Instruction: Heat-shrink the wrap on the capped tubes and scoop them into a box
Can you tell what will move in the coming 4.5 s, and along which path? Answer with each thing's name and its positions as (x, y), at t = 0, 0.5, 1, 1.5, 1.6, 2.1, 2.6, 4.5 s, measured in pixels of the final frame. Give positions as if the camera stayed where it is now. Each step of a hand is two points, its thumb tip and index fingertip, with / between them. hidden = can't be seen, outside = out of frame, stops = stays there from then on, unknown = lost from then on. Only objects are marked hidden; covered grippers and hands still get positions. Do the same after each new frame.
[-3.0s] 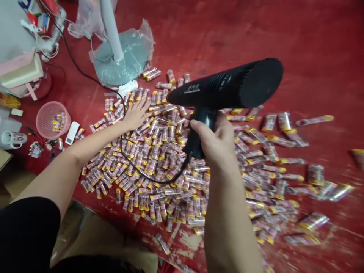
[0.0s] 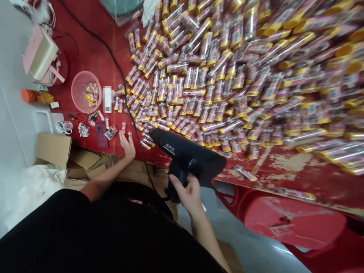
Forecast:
black corded heat gun: (187, 157) (173, 153) (258, 187) outside outside outside outside hidden
pile of yellow-capped tubes: (225, 76) (219, 78) (268, 51) (300, 41) (308, 43) (323, 35) (318, 36) (277, 42)
left hand: (131, 138)/(123, 130) (129, 136)/(123, 126) (186, 132)/(194, 118) (245, 113)/(261, 96) (247, 114)/(261, 97) (275, 115)/(287, 106) (244, 105)/(252, 97) (251, 61)/(258, 40)
right hand: (169, 174)/(171, 175) (159, 171)/(163, 172) (224, 186)/(226, 183) (329, 189)/(340, 182) (357, 190)/outside outside outside/(363, 155) outside

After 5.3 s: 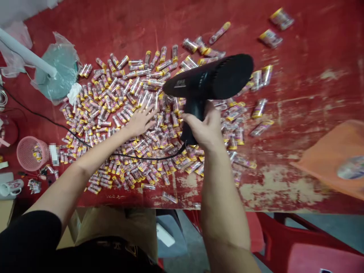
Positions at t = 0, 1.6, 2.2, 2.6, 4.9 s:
black corded heat gun: hidden hidden (256, 249) (286, 236) outside
pile of yellow-capped tubes: (151, 121) (130, 130) (139, 129) (141, 134) (145, 124)
left hand: (156, 119)/(157, 106) (79, 192)/(81, 178) (131, 188)/(133, 187) (133, 206)/(128, 196) (167, 102)/(185, 91)

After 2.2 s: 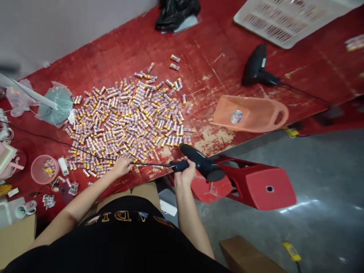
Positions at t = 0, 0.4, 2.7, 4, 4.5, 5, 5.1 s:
black corded heat gun: (198, 162) (204, 149) (201, 60) (96, 133) (121, 167) (112, 182) (110, 185)
left hand: (132, 164)/(133, 164) (135, 166)/(131, 165) (136, 107)/(143, 100) (77, 194)/(78, 195) (89, 226)/(85, 227) (92, 231)/(88, 230) (94, 230)/(89, 231)
right hand: (187, 160)/(188, 162) (188, 150)/(190, 151) (189, 67)/(191, 65) (97, 143)/(101, 140) (118, 179)/(123, 174) unknown

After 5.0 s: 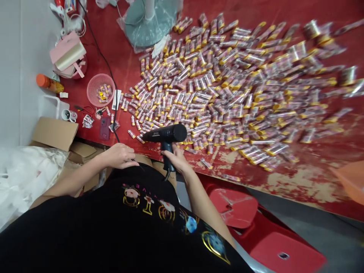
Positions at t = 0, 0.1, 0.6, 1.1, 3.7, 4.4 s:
black corded heat gun: (175, 138) (172, 142) (285, 220) (295, 204) (259, 116) (103, 49)
left hand: (140, 165)/(130, 161) (141, 166)/(131, 162) (163, 169)/(152, 163) (165, 169)/(154, 161) (174, 147)/(175, 148) (35, 82)/(43, 86)

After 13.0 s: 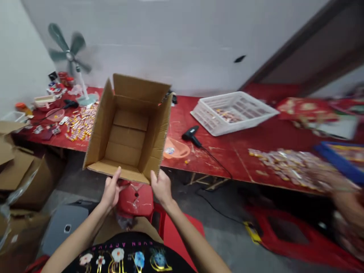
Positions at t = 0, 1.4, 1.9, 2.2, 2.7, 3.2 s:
pile of yellow-capped tubes: (84, 123) (84, 123) (84, 123) (84, 123) (122, 96) (126, 94)
orange plastic scoop: (175, 149) hidden (133, 162) (129, 156) (133, 137) (133, 126)
open empty cardboard box: (130, 130) (174, 131) (182, 137) stops
left hand: (119, 172)/(118, 172) (171, 150)/(166, 150) (117, 147)/(116, 142) (108, 150)/(108, 141) (126, 137)/(126, 131) (130, 130)/(131, 126)

